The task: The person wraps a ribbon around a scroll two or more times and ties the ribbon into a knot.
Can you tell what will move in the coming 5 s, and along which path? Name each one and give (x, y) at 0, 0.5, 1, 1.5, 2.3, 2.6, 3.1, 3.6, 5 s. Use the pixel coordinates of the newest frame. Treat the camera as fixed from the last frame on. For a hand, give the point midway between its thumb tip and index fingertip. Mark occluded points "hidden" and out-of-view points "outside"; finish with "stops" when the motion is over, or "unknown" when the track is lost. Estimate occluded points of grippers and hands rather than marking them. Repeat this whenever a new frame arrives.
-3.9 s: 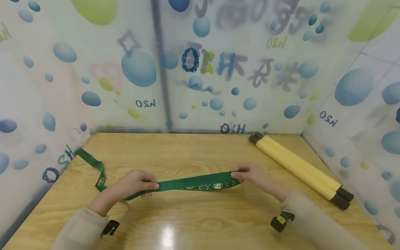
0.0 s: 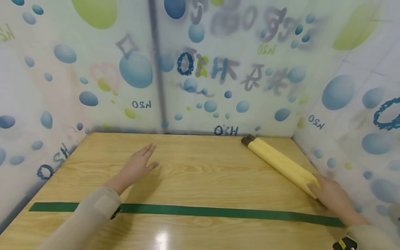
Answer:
yellow scroll with black ends: (286, 169) (286, 169) (286, 169) (280, 163) (276, 165) (270, 166) (252, 164) (228, 171) (202, 201)
left hand: (153, 155) (213, 153) (241, 152) (265, 165) (266, 161) (260, 162) (243, 155) (218, 156) (193, 189)
right hand: (307, 179) (294, 168) (287, 160) (289, 161) (280, 165) (271, 165) (254, 164) (229, 167) (203, 204)

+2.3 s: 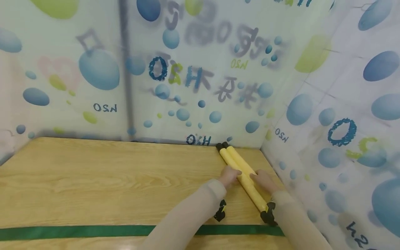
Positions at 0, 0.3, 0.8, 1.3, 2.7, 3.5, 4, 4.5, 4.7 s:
green patterned ribbon: (138, 231) (138, 231) (138, 231) (138, 231) (138, 231) outside outside stops
yellow scroll with black ends: (245, 178) (239, 178) (221, 177) (196, 185) (166, 219) stops
left hand: (236, 172) (230, 174) (213, 166) (187, 168) (157, 205) (130, 225) (123, 231) (111, 218) (101, 216)
right hand: (248, 176) (240, 177) (224, 176) (199, 180) (168, 223) (180, 224) (191, 235) (203, 225) (213, 221)

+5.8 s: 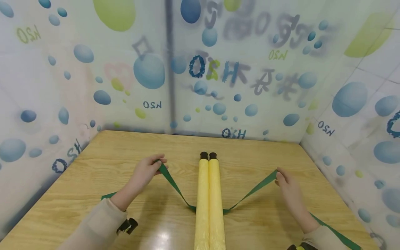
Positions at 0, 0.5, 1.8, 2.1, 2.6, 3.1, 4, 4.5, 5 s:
green patterned ribbon: (193, 208) (227, 208) (223, 165) (218, 158) (218, 157) (220, 162) (218, 168) (214, 179) (211, 194)
left hand: (160, 157) (194, 138) (220, 137) (218, 157) (211, 155) (211, 155) (182, 159) (158, 167) (140, 177)
right hand: (274, 170) (252, 144) (218, 143) (223, 142) (218, 151) (217, 159) (244, 157) (262, 169) (277, 182)

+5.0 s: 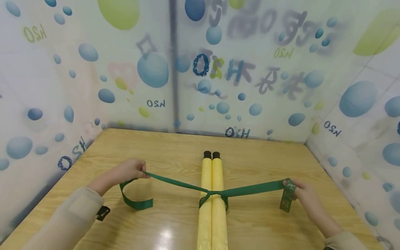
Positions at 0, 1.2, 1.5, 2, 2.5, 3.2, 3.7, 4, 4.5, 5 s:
green patterned ribbon: (214, 193) (212, 200) (212, 200) (212, 201) (212, 201) (209, 201) stops
left hand: (143, 175) (148, 181) (184, 194) (175, 200) (174, 186) (190, 157) (192, 159) (192, 159) (197, 168) (198, 164)
right hand: (281, 183) (279, 197) (236, 198) (224, 205) (227, 203) (234, 205) (252, 205) (273, 194) (278, 193) (273, 198)

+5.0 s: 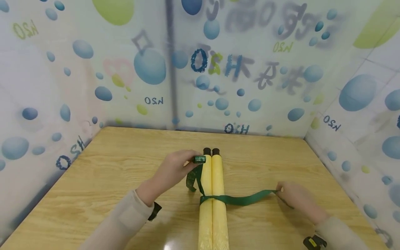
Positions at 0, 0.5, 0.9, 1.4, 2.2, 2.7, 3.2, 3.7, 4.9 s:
green patterned ribbon: (209, 198) (209, 198) (207, 198) (204, 189) (206, 189) (206, 189) (206, 188) (203, 192) (207, 196)
left hand: (198, 162) (197, 164) (196, 165) (195, 162) (198, 156) (194, 195) (186, 181) (171, 197) (197, 174)
right hand: (273, 193) (256, 158) (219, 149) (204, 158) (202, 159) (200, 159) (201, 159) (200, 161) (201, 163)

